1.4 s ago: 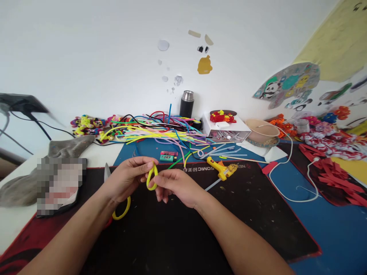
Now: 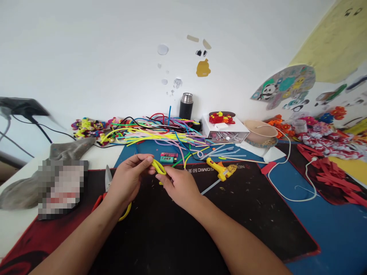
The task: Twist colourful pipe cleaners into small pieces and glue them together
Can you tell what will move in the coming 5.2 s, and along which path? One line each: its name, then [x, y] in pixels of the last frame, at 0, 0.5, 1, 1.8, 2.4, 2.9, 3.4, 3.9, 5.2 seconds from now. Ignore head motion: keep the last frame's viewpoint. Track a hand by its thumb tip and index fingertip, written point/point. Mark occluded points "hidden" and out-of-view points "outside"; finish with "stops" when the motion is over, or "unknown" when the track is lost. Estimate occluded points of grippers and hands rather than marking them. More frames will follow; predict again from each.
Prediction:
left hand: [156, 158]/[153, 157] [156, 158]/[153, 158] [155, 158]/[152, 158] [157, 158]/[152, 159] [153, 159]/[150, 158] [158, 165]/[161, 162] [158, 162]/[158, 164] [160, 165]/[158, 166] [157, 162]/[157, 166]
right hand: [156, 176]/[158, 176] [158, 175]/[159, 185] [156, 175]/[157, 183] [158, 171]/[158, 183] [160, 166]/[161, 183] [161, 166]/[164, 183] [156, 171]/[155, 183] [156, 176]/[156, 187] [157, 171]/[156, 183]

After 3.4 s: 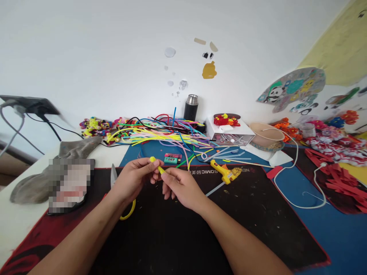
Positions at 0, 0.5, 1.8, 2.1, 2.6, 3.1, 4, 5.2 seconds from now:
right hand: [161, 172]/[160, 183] [160, 176]/[160, 188] [162, 171]/[160, 183] [161, 173]/[162, 184] [164, 169]/[165, 185] [165, 168]/[165, 182] [165, 169]/[162, 176] [165, 170]/[165, 171]

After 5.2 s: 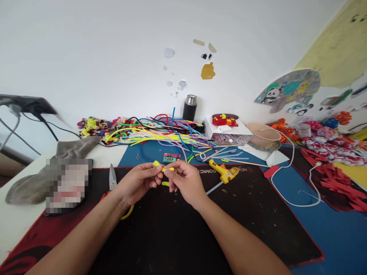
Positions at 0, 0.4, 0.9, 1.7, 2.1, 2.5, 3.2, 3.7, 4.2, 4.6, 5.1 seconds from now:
yellow pipe cleaner: [163, 168] [163, 171] [163, 172] [163, 179] [163, 179] [170, 171] [166, 169] [165, 171] [166, 171] hidden hidden
left hand: [165, 168]/[162, 171] [168, 175]/[164, 180] [169, 178]/[164, 186] [167, 184]/[164, 195] [168, 183]/[167, 196] [169, 169]/[166, 175] [167, 167]/[162, 170] [168, 169]/[165, 171] [168, 170]/[163, 177] stops
right hand: [164, 169]/[164, 171] [163, 171]/[171, 175] [163, 172]/[168, 173] [160, 181]/[164, 177] [161, 181]/[160, 178] [162, 173]/[170, 170] [164, 172]/[165, 168] [164, 173]/[163, 178] [165, 172]/[163, 179] [164, 173]/[162, 180] [165, 170]/[165, 181]

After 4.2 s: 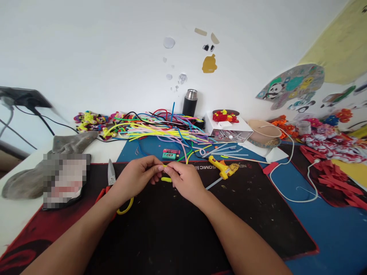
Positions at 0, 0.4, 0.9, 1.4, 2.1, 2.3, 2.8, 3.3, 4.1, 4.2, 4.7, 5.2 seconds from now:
left hand: [167, 165]/[162, 172] [164, 165]/[160, 174] [165, 163]/[160, 173] [165, 161]/[157, 173] [167, 161]/[156, 176] [168, 160]/[156, 176] [168, 162]/[161, 175] [165, 161]/[156, 175] [167, 163]/[158, 177] [167, 163]/[158, 178] [168, 161]/[159, 174] [165, 161]/[157, 173]
right hand: [164, 168]/[163, 175] [163, 169]/[161, 176] [164, 166]/[164, 177] [164, 168]/[165, 177] [166, 165]/[170, 181] [167, 162]/[172, 179] [169, 157]/[175, 176] [167, 162]/[166, 174] [168, 161]/[169, 175] [168, 161]/[169, 175] [169, 160]/[172, 176] [165, 163]/[167, 176]

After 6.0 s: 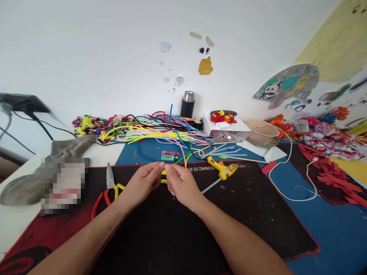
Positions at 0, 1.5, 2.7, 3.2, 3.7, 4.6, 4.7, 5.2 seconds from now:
yellow pipe cleaner: [163, 173] [168, 175] [166, 181] stops
yellow pipe cleaner: hidden hidden hidden hidden hidden [114, 116] [115, 115] [161, 151]
left hand: [166, 162]/[157, 178] [166, 172]/[162, 177] [143, 145]/[141, 145] [147, 135]/[145, 136] [139, 129]/[137, 129] [110, 118]/[105, 119] [111, 118]/[108, 119] [157, 152]/[155, 155]
right hand: [165, 165]/[168, 181] [180, 153]/[181, 168] [167, 164]/[169, 181] [167, 166]/[168, 181] [165, 168]/[169, 182] [161, 173]/[172, 185] [160, 173]/[170, 186] [163, 166]/[159, 167]

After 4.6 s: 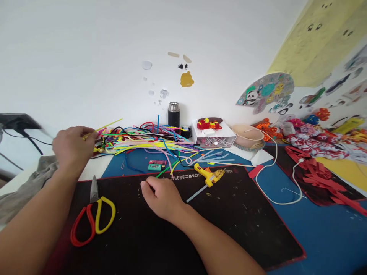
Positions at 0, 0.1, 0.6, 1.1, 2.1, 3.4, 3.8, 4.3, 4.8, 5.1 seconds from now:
yellow pipe cleaner: [101, 129] [101, 129] [142, 161] [152, 172] [144, 173] [138, 194] [138, 192] [136, 191] [135, 191] [132, 189]
left hand: [96, 132]/[92, 133] [96, 132]/[94, 133] [138, 163]/[137, 166] [143, 174]/[147, 176] [118, 154]/[124, 160] [135, 166]/[141, 170] [138, 169]/[141, 173] [141, 171]/[144, 172] [141, 173]/[142, 177] [133, 170]/[133, 178]
right hand: [142, 183]/[153, 195] [142, 184]/[151, 196] [144, 176]/[141, 177] [145, 172]/[148, 177] [151, 169]/[154, 174] [142, 178]/[141, 183] [140, 183]/[138, 188] [136, 185]/[137, 191] [135, 186]/[137, 193] [138, 180]/[138, 187]

